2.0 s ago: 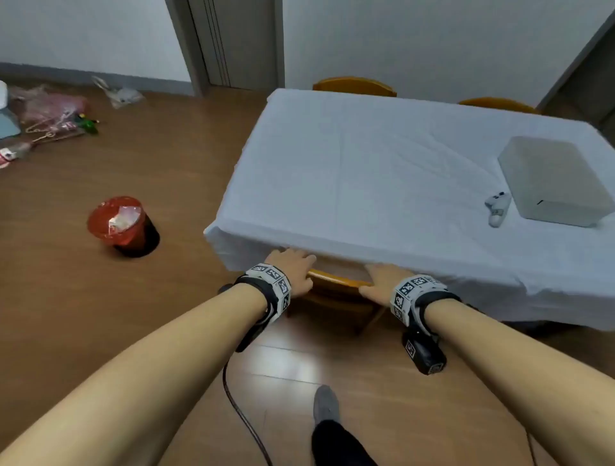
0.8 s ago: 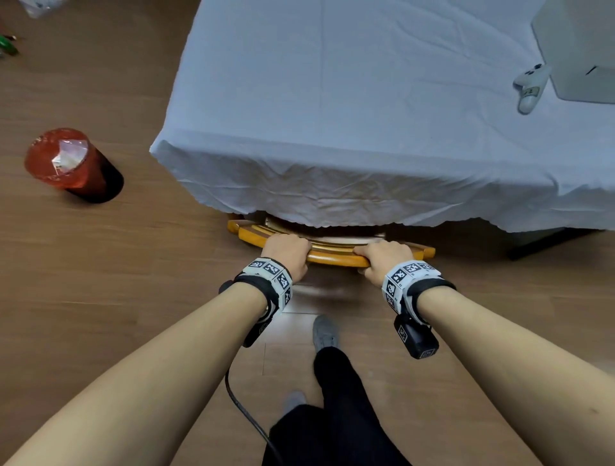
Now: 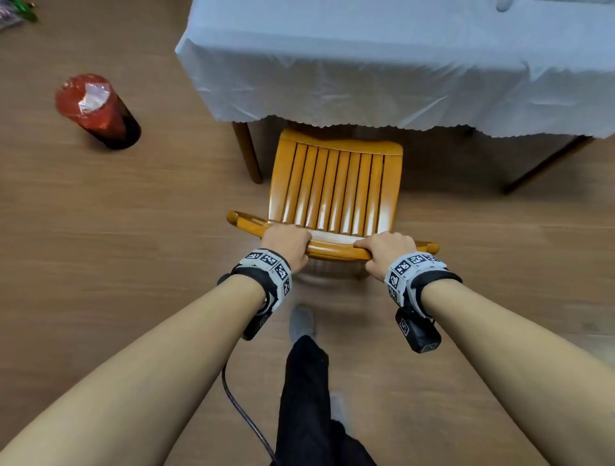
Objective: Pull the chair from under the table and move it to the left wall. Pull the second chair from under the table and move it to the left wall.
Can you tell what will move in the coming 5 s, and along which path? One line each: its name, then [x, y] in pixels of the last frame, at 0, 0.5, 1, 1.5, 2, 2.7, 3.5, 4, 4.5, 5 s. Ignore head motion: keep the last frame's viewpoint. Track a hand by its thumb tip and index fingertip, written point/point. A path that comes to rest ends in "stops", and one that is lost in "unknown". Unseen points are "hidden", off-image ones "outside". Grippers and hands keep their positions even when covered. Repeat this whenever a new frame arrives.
yellow wooden slatted chair: [333, 204] [330, 268] [324, 317] [324, 329] [332, 306] stops
left hand: [302, 248]/[306, 243] [298, 377]/[298, 374] outside/[277, 464] outside [190, 434]/[197, 384] outside outside outside outside outside
right hand: [370, 257]/[356, 254] [374, 386]/[363, 375] outside/[349, 465] outside [303, 368]/[338, 387] outside outside outside outside outside

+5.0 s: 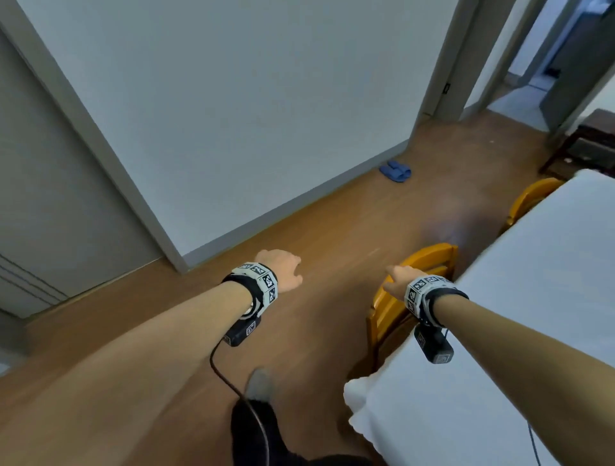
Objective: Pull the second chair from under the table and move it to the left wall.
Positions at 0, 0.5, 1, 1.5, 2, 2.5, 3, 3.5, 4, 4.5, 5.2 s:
yellow wooden slatted chair: [399, 298] [399, 298] [399, 298] [413, 291] [411, 303] [404, 302] [378, 284] [327, 282] [263, 301] [231, 319] [213, 332]
left hand: [300, 274]/[296, 264] [377, 213]/[385, 211] [417, 239]/[432, 247] [413, 254]/[421, 265] [413, 259]/[413, 265] [390, 253]/[398, 263] [330, 247]/[335, 251] [264, 249]/[272, 252] [181, 279]/[189, 283] [125, 304]/[142, 304] [82, 331]/[97, 325]
right hand: [387, 282]/[388, 272] [418, 264]/[428, 265] [426, 274]/[436, 283] [385, 265]/[394, 283] [386, 280]/[388, 283] [369, 277]/[371, 281] [322, 279]/[329, 278] [258, 284]/[263, 279] [187, 321]/[196, 312] [129, 351]/[145, 335] [82, 373]/[93, 371]

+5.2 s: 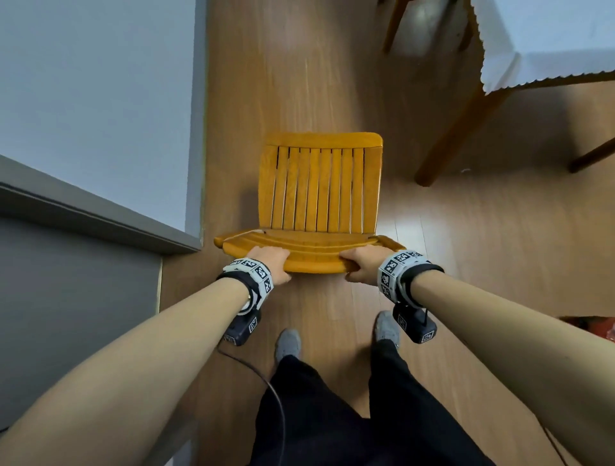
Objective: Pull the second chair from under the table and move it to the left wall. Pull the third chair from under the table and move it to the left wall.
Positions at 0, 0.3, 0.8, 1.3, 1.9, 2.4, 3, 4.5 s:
yellow wooden slatted chair: [317, 209] [312, 126] stops
yellow wooden slatted chair: [423, 14] [423, 14] [423, 14] [423, 14] [423, 14] [423, 14] [423, 14] outside
left hand: [291, 274]/[286, 264] [323, 235]/[316, 216] [381, 54]/[366, 50] outside outside outside outside outside
right hand: [346, 276]/[347, 269] [417, 198]/[411, 184] [471, 42]/[460, 32] outside outside outside outside outside

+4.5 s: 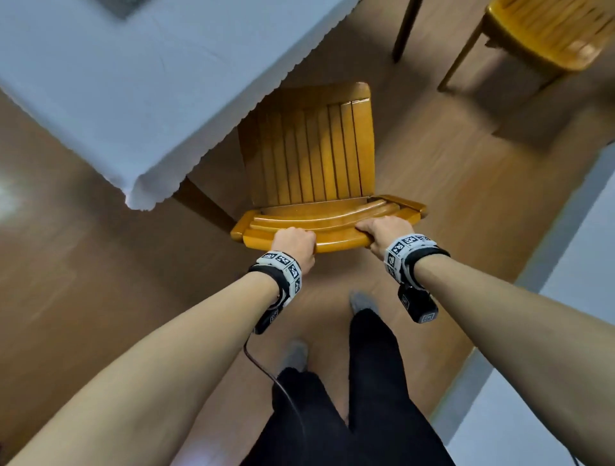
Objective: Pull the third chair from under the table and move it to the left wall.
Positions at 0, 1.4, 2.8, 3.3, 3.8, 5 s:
yellow wooden slatted chair: [315, 178] [296, 339] [315, 353] [364, 342] [415, 355] [428, 354]
left hand: [313, 248]/[308, 244] outside [169, 389]/[182, 389] [309, 317]/[313, 322] [429, 317]/[425, 323] [474, 248]/[495, 267]
right hand: [372, 241]/[362, 235] outside outside [285, 451]/[301, 433] [395, 446]/[386, 435] [425, 311]/[442, 326]

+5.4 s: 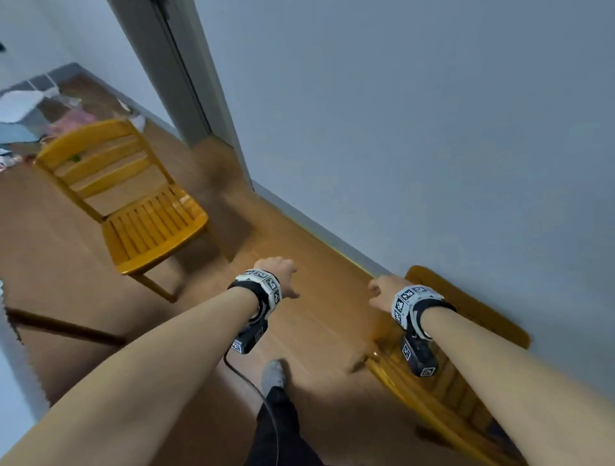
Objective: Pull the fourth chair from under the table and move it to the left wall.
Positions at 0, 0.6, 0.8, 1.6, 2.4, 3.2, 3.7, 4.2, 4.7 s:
yellow wooden slatted chair: [139, 207] [139, 207] [139, 207] [139, 207] [139, 207] [139, 207] [141, 213] [137, 215] [147, 244]
left hand: [303, 295]/[294, 271] [161, 145]/[152, 136] [146, 125]/[136, 119] [45, 81]/[33, 84] [14, 140]/[10, 153] [90, 122]/[99, 131] [103, 130]/[105, 138] [93, 128]/[93, 134] [88, 157]/[93, 165]
right hand: [373, 302]/[370, 287] [210, 141]/[205, 130] [191, 122]/[185, 115] [82, 72]/[72, 73] [14, 141]/[12, 151] [52, 123]/[56, 135] [57, 143]/[67, 147] [44, 144]/[54, 147] [33, 184]/[50, 186]

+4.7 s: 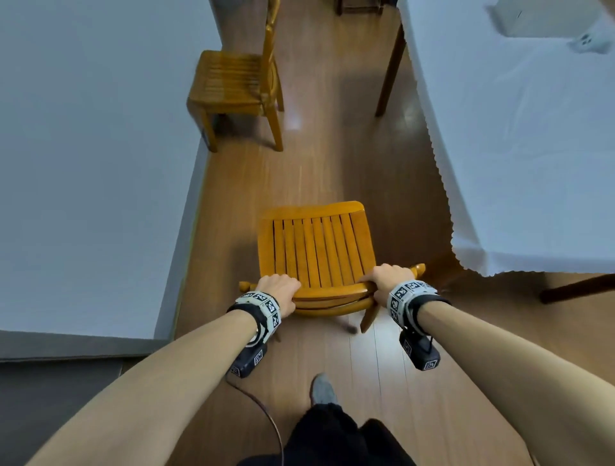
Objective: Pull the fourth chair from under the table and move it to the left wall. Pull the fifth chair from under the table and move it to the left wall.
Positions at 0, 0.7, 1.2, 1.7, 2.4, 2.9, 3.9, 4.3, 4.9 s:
yellow wooden slatted chair: [319, 267] [308, 180] [280, 125] [284, 106] [288, 114] [259, 83] [240, 77] [241, 63] [290, 72]
left hand: [289, 298]/[294, 291] [297, 164]/[299, 165] [270, 95]/[266, 94] [271, 89]/[270, 88] [311, 122]/[308, 122] [285, 93]/[284, 95] [273, 89]/[270, 90] [271, 101]/[263, 103] [363, 211]/[349, 235]
right hand: [375, 291]/[358, 285] [357, 136]/[343, 142] [308, 53]/[299, 60] [309, 49]/[301, 59] [335, 79]/[326, 88] [299, 52]/[287, 64] [280, 55]/[269, 66] [278, 62]/[264, 69] [304, 174]/[288, 199]

